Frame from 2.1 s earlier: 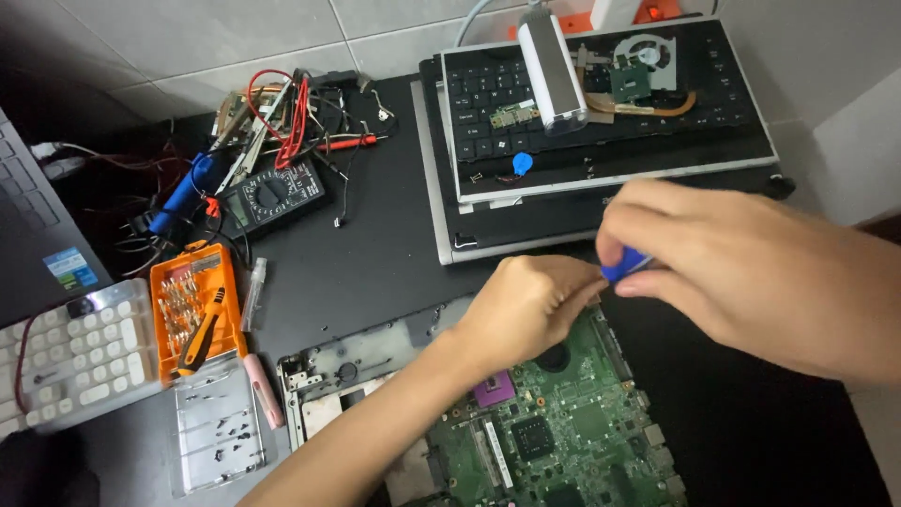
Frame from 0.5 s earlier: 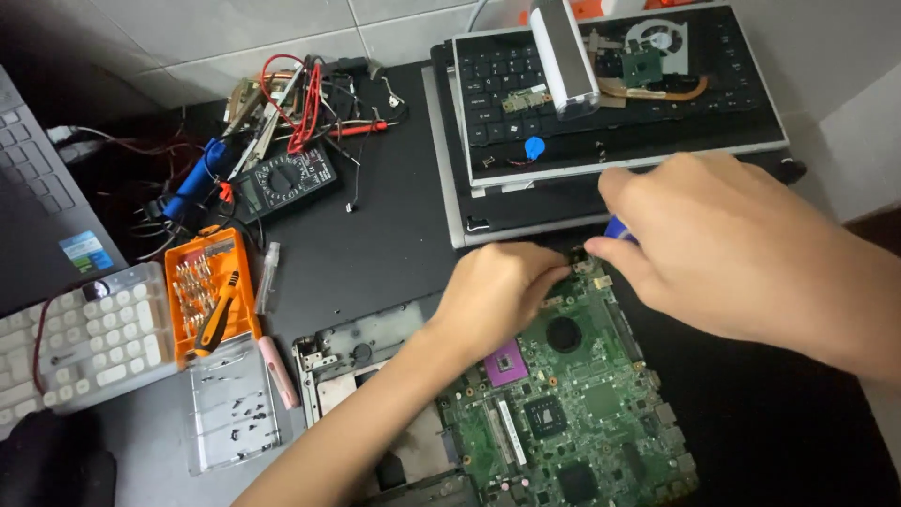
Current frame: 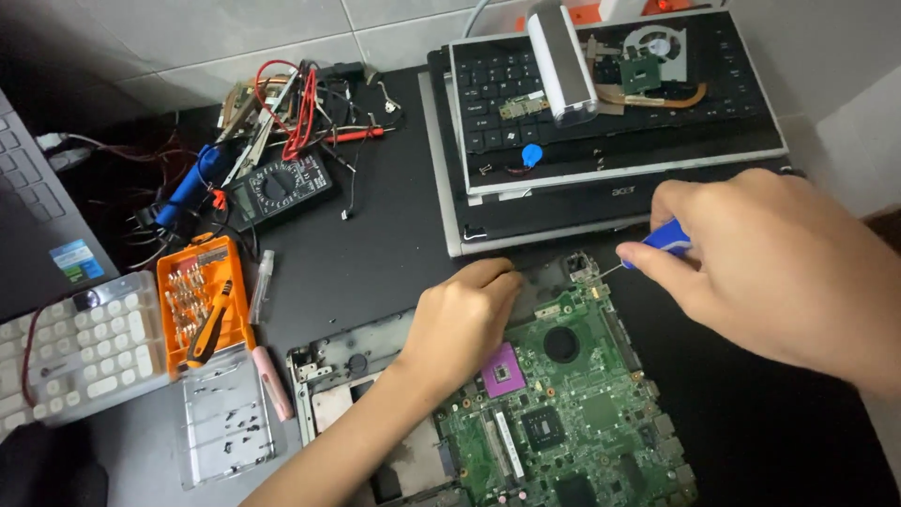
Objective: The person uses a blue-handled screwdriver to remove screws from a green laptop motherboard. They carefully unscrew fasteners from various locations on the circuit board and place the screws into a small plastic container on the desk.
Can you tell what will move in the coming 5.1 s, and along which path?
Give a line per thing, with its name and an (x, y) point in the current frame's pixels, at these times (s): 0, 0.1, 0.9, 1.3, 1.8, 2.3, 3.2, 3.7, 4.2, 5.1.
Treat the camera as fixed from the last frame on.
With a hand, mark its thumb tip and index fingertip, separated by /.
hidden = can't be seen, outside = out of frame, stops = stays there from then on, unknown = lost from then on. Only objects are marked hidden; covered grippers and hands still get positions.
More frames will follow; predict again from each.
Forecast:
blue-handled screwdriver: (659, 242) (663, 241) (620, 243) (647, 242) (635, 251) outside (371, 324) (355, 326) (310, 329) (247, 501)
left hand: (506, 284)/(506, 295) (509, 287)/(512, 291) (505, 294)/(515, 289) (501, 298)/(511, 290) (417, 380)/(437, 366) (498, 481)/(492, 444) (406, 335)/(411, 345) (391, 334)/(399, 343) (355, 338)/(363, 351) (282, 480)/outside
right hand: (630, 256)/(686, 259) (628, 251)/(721, 273) (602, 265)/(638, 263) (603, 269)/(651, 239) (607, 214)/(705, 265) outside outside outside outside (625, 400)/(648, 363)

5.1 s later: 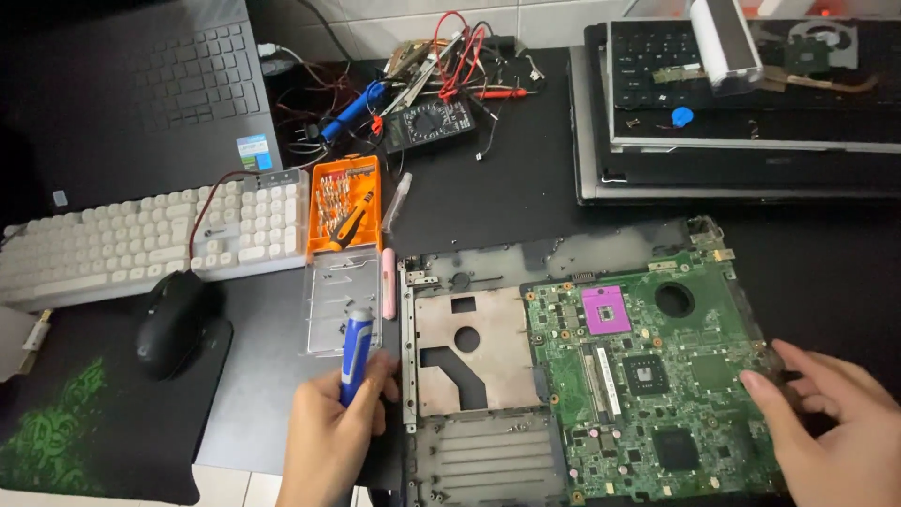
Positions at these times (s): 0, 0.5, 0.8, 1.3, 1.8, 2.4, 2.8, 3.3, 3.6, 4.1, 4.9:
blue-handled screwdriver: (353, 366) (363, 349) (371, 340) (311, 285) (502, 197) (513, 198) (508, 204) (509, 203) (514, 206) (490, 255) (466, 255)
left hand: (386, 357)/(394, 408) (393, 343)/(397, 404) (401, 339)/(409, 378) (355, 270)/(406, 291) (545, 184)/(515, 233) (556, 189)/(524, 238) (549, 194)/(530, 244) (556, 190)/(535, 244) (571, 192)/(546, 250) (554, 241)/(536, 289) (515, 234)/(518, 275)
right hand: (749, 373)/(779, 341) (767, 390)/(799, 357) (771, 386)/(804, 358) (820, 375)/(818, 356) (817, 378)/(818, 360) (757, 351)/(744, 340) (705, 333)/(694, 328) (709, 344)/(701, 337) (697, 344)/(687, 339) (650, 353)/(642, 324) (597, 276)/(598, 281)

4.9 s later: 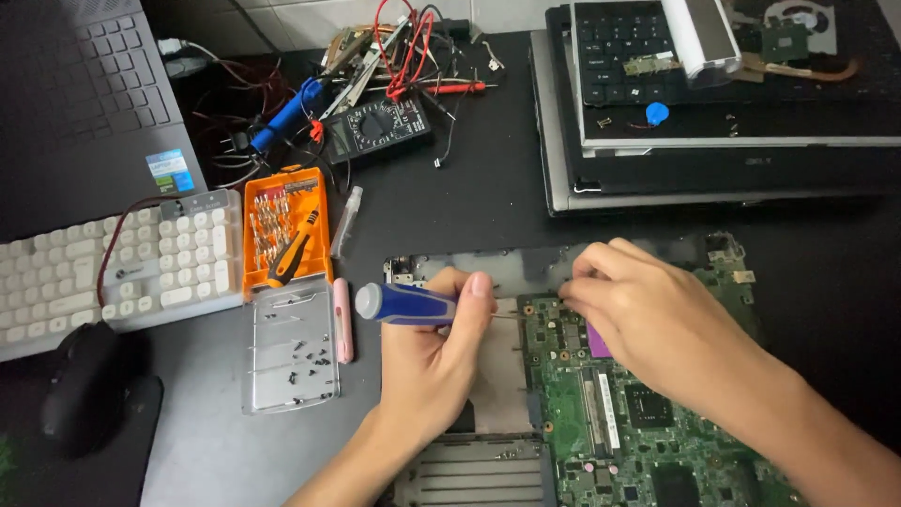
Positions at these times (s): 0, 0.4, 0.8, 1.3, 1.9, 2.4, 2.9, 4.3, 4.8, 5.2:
blue-handled screwdriver: (425, 307) (417, 339) (433, 352) (491, 375) (611, 239) (604, 241) (590, 240) (590, 245) (608, 267) (616, 265)
left hand: (481, 281)/(487, 325) (493, 303)/(512, 351) (518, 324)/(523, 365) (582, 360)/(559, 373) (650, 255)/(593, 282) (638, 257)/(568, 286) (626, 253)/(549, 278) (624, 265)/(564, 287) (622, 287)/(601, 287) (609, 304)/(601, 295)
right hand: (574, 304)/(575, 307) (604, 344)/(602, 346) (601, 358)/(602, 353) (603, 363)/(592, 354) (577, 308)/(564, 284) (572, 307)/(562, 288) (572, 304)/(564, 289) (582, 284)/(568, 290) (672, 267)/(603, 244) (582, 267)/(714, 241)

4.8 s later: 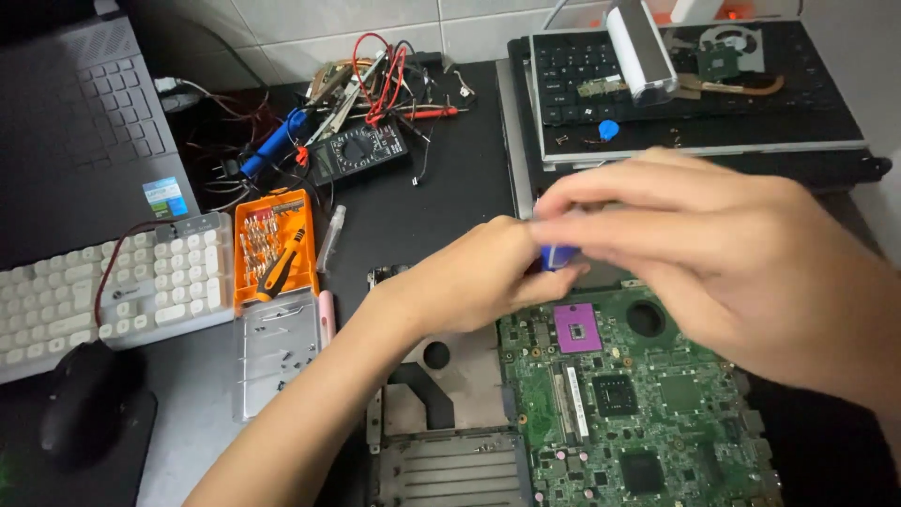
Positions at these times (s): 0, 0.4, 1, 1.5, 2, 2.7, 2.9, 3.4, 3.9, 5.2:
blue-handled screwdriver: (556, 256) (568, 257) (558, 246) (558, 247) (568, 252) (553, 268) (551, 267) (559, 278) (557, 262) (448, 212)
left hand: (577, 277)/(560, 279) (567, 294)/(560, 287) (550, 289)/(561, 287) (553, 292)/(537, 305) (555, 290)/(549, 298) (555, 291)/(544, 303) (559, 296)/(559, 294) (499, 244)/(504, 243) (492, 245)/(501, 239) (499, 238)/(498, 235)
right hand: (595, 247)/(539, 231) (536, 258)/(643, 230) (534, 296)/(541, 205) (535, 286)/(520, 230) (551, 292)/(567, 216) (554, 287)/(533, 266) (587, 286)/(546, 268) (542, 257)/(596, 253) (548, 269)/(541, 243) (556, 209)/(546, 184)

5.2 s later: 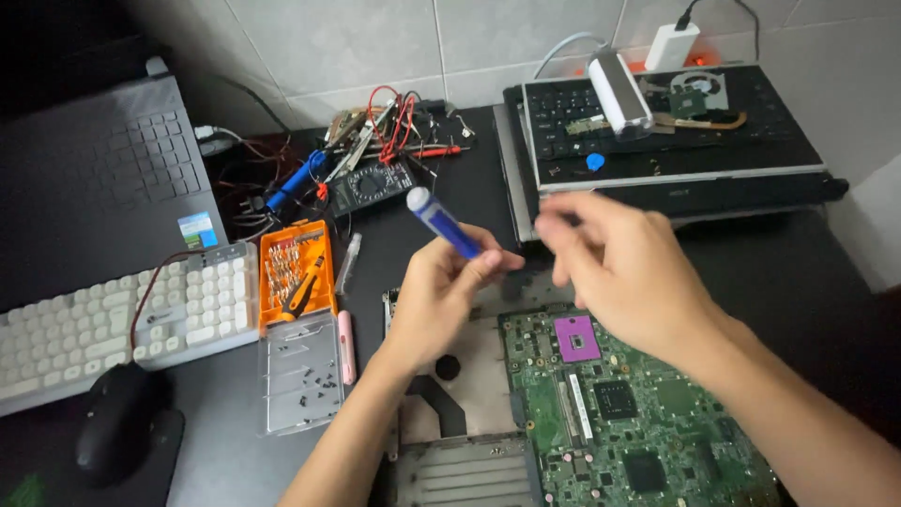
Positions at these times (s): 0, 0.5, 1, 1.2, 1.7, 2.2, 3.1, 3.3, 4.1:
blue-handled screwdriver: (453, 234) (471, 244) (457, 241) (419, 224) (459, 238) (445, 251) (511, 255) (514, 269) (509, 272)
left hand: (498, 255)/(497, 253) (510, 256)/(511, 263) (501, 252)/(504, 256) (472, 240)/(476, 245) (517, 270)/(516, 263) (508, 285)/(507, 277) (526, 283)/(514, 287) (529, 298)/(517, 295) (529, 297)/(521, 297)
right hand: (545, 227)/(537, 207) (550, 296)/(537, 301) (541, 292)/(543, 305) (537, 286)/(534, 294) (551, 320)/(538, 309) (539, 327)/(527, 312) (496, 304)/(476, 303) (512, 327)/(498, 325) (514, 326)/(505, 326)

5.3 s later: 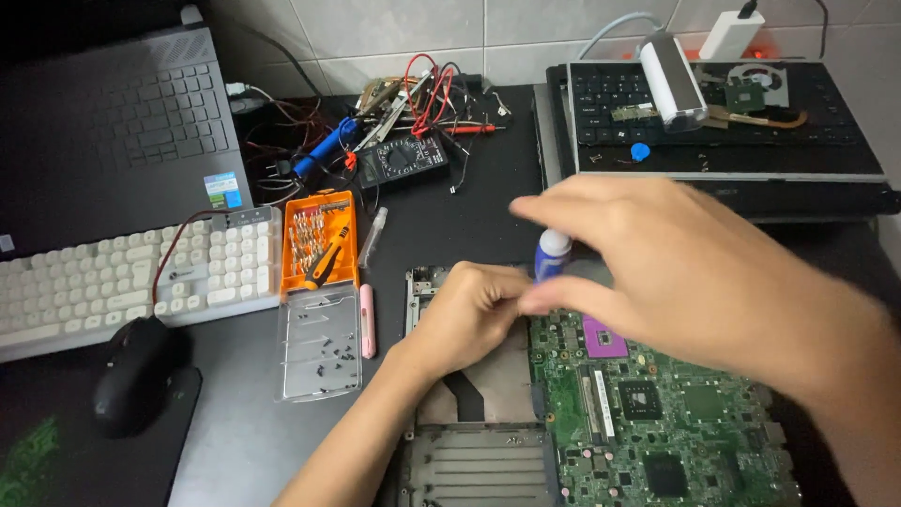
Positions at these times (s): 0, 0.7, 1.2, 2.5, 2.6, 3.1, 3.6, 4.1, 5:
blue-handled screwdriver: (549, 265) (545, 268) (537, 265) (542, 274) (546, 276) (540, 275) (549, 287) (555, 283) (529, 284)
left hand: (532, 298)/(537, 321) (556, 313)/(525, 318) (552, 310)/(549, 304) (548, 302)/(524, 320) (555, 308)/(549, 304) (540, 301)/(533, 311) (514, 282)/(518, 277) (517, 285)/(522, 278) (513, 282)/(502, 292)
right hand: (526, 306)/(517, 205) (515, 270)/(599, 258) (491, 290)/(582, 272) (553, 272)/(610, 279) (548, 260)/(614, 270) (527, 279)/(587, 266) (591, 303)/(607, 297) (529, 270)/(621, 274) (529, 299)/(529, 290)

